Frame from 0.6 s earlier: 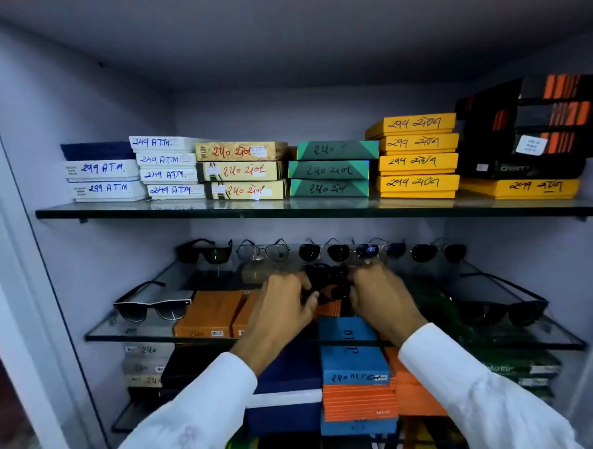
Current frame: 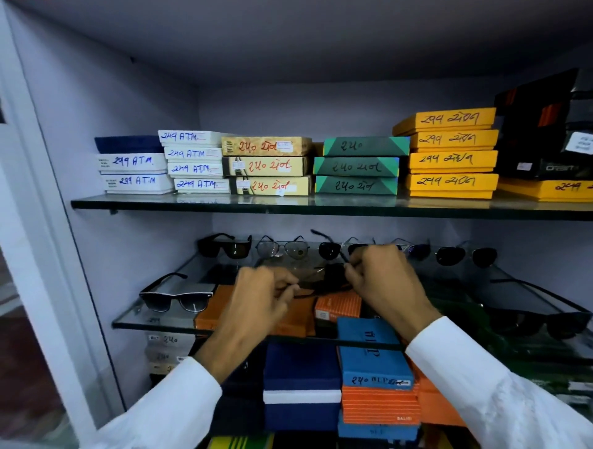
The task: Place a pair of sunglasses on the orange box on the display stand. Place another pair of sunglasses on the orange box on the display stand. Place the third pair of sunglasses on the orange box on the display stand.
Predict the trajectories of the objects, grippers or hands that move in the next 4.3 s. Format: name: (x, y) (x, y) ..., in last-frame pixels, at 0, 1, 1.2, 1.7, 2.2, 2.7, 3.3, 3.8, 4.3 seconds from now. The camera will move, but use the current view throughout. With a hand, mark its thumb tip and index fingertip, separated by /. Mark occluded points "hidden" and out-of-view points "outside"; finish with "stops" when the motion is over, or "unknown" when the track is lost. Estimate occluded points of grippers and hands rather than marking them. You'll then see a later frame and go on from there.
dark brown-lens sunglasses: (317, 280) (253, 305) stops
wide brown-tinted sunglasses: hidden hidden (336, 275) (333, 272) (341, 294) (341, 308) stops
black sunglasses: hidden hidden hidden hidden (350, 275) (350, 275) (377, 278) (418, 270) (416, 299)
left hand: (293, 289)/(299, 280) (242, 281)/(238, 279) (278, 270)/(272, 269) (324, 274)/(317, 267) (316, 273)/(311, 269) (319, 292)/(311, 286) (360, 264)/(353, 266) (398, 256)/(390, 257) (389, 279)/(381, 275)
right hand: (346, 262)/(352, 267) (300, 275)/(306, 281) (359, 259)/(352, 255) (345, 266)/(338, 259) (371, 266)/(372, 270) (367, 287)/(372, 288) (402, 281)/(406, 279) (450, 257)/(452, 246) (452, 284)/(461, 281)

